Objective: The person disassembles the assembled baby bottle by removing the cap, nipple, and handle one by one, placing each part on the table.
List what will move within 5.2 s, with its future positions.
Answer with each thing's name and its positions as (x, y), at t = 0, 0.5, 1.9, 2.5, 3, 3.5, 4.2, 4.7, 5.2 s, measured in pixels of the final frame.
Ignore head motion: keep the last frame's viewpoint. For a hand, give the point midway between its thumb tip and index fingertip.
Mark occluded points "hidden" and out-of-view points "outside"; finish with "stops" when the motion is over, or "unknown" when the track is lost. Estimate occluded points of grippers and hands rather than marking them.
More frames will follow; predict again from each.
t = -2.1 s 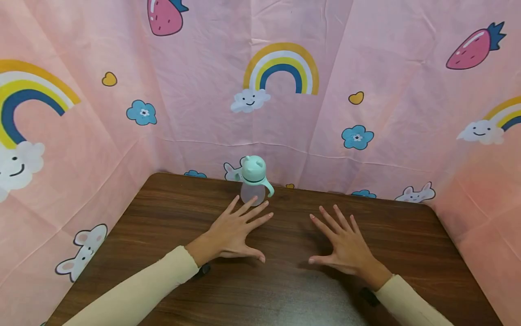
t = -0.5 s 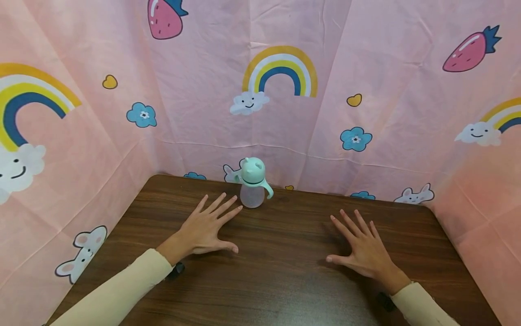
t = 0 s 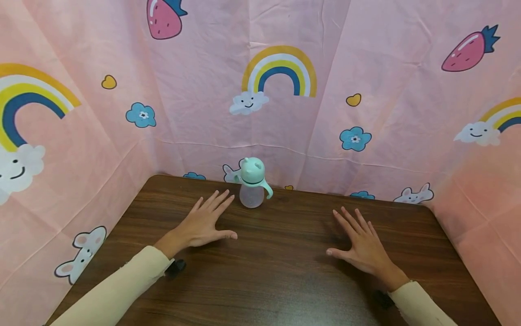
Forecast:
clear baby bottle with mint handles: (252, 192) (252, 192) (252, 192) (252, 192) (252, 192) (253, 193) (265, 198) (281, 207) (292, 218)
mint green domed bottle cap: (252, 169) (252, 169) (252, 169) (253, 169) (253, 169) (255, 170) (267, 175) (284, 184) (297, 194)
left hand: (227, 214) (221, 193) (233, 186) (234, 182) (235, 183) (236, 184) (245, 190) (259, 198) (268, 210)
right hand: (322, 230) (319, 214) (269, 186) (259, 189) (258, 190) (259, 190) (273, 195) (291, 204) (303, 213)

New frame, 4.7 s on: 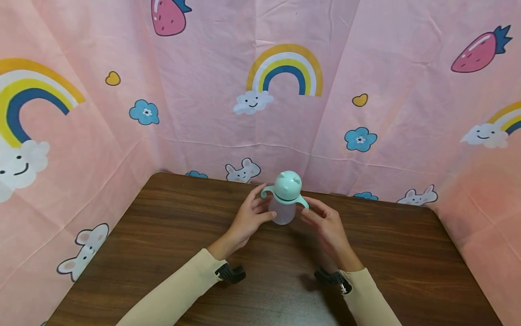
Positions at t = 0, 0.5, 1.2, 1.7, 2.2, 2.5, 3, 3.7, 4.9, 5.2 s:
clear baby bottle with mint handles: (284, 207) (295, 218) (297, 223) stops
mint green domed bottle cap: (288, 184) (301, 194) (303, 200) stops
left hand: (262, 198) (271, 210) (273, 215) (272, 216) (273, 215) (272, 212) (284, 204) (292, 201) stops
right hand: (294, 204) (306, 213) (309, 217) (308, 217) (308, 216) (309, 213) (304, 200) (295, 195) stops

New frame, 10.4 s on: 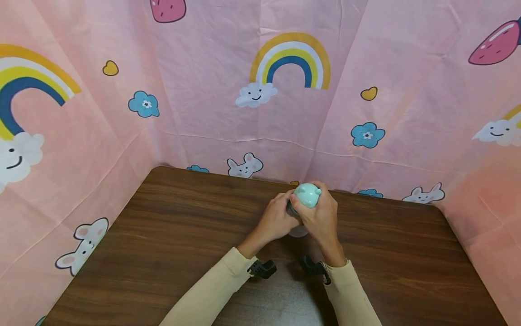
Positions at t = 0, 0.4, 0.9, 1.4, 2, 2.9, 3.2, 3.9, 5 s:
right hand: (291, 190) (291, 191) (304, 192) (300, 201) (300, 200) (300, 199) (300, 199) (301, 197) (308, 193)

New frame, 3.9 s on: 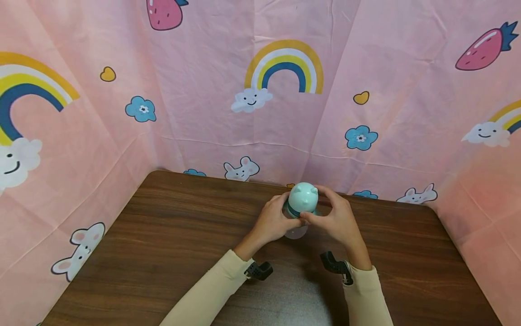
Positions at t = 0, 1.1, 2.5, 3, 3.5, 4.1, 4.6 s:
mint green domed bottle cap: (304, 197) (310, 192) (333, 188) (345, 188) (355, 189) (357, 193) (355, 198)
right hand: (297, 199) (304, 195) (326, 191) (338, 191) (348, 193) (350, 196) (349, 200)

